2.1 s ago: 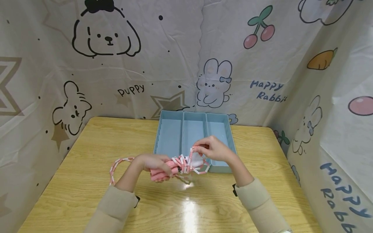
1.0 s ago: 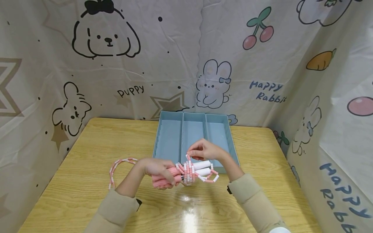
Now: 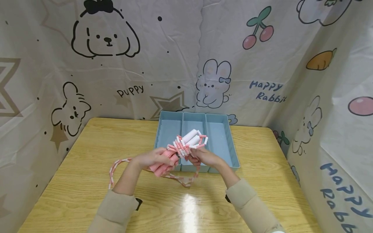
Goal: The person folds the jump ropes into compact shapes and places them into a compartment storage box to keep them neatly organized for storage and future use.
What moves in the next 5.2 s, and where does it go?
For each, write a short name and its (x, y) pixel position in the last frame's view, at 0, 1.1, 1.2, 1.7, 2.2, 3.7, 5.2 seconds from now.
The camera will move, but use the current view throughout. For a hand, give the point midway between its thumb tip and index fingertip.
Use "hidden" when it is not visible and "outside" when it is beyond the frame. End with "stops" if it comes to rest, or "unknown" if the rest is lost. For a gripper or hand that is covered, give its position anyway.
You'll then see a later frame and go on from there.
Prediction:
pink and white beaded jump rope: (180, 149) (172, 138) (172, 137) (170, 135) (170, 135) (181, 167) (181, 163)
left hand: (174, 164) (169, 151) (169, 151) (169, 149) (169, 149) (168, 177) (170, 176)

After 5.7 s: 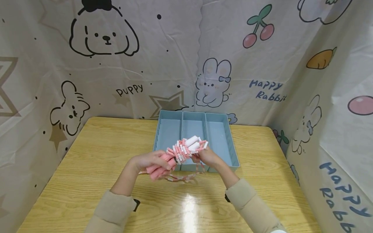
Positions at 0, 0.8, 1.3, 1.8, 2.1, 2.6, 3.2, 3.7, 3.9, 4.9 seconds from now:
pink and white beaded jump rope: (179, 154) (171, 138) (168, 135) (170, 137) (170, 139) (173, 147) (177, 159) (181, 166) (182, 168) (182, 171)
left hand: (171, 168) (168, 152) (165, 150) (166, 151) (167, 154) (167, 160) (166, 171) (167, 177) (168, 177) (169, 181)
right hand: (191, 149) (187, 147) (189, 150) (189, 152) (188, 152) (188, 153) (188, 152) (185, 154) (184, 155) (181, 155)

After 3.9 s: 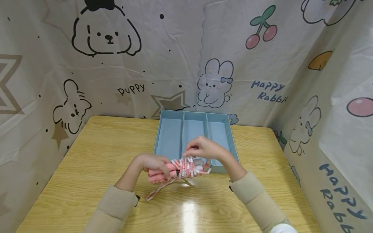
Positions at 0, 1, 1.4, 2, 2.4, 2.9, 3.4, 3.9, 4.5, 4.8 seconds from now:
pink and white beaded jump rope: (183, 168) (184, 172) (183, 166) (182, 151) (178, 143) (173, 133) stops
left hand: (169, 178) (170, 182) (171, 178) (173, 166) (172, 158) (170, 149) stops

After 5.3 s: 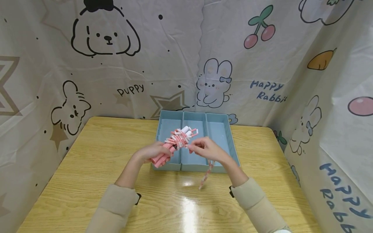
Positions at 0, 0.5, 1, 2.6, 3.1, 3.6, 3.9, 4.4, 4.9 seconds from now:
pink and white beaded jump rope: (177, 140) (180, 154) (184, 164) (188, 172) (187, 161) (184, 147) (182, 143) (180, 139) (179, 137)
left hand: (172, 156) (173, 166) (173, 174) (174, 180) (174, 173) (176, 162) (176, 158) (175, 154) (174, 152)
right hand: (189, 150) (189, 156) (187, 158) (184, 157) unknown

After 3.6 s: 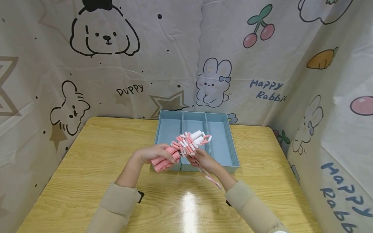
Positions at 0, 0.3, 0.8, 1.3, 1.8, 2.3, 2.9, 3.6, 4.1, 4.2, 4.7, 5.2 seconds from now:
pink and white beaded jump rope: (184, 146) (182, 143) (179, 138) (179, 137) (177, 136) (176, 135) (176, 136) (180, 144) (180, 149) (180, 149) (180, 154) (181, 159)
left hand: (176, 162) (176, 157) (175, 154) (174, 152) (173, 151) (173, 150) (173, 150) (175, 158) (174, 162) (173, 163) (172, 166) (170, 171)

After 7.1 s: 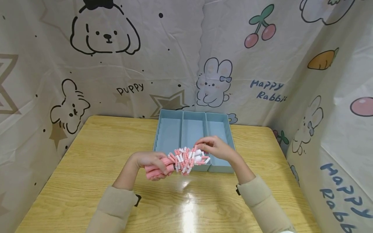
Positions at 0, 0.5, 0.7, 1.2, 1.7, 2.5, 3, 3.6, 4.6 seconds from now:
pink and white beaded jump rope: (181, 161) (182, 160) (181, 159) (181, 157) (182, 155) (182, 154) (182, 154) (183, 156) (182, 158)

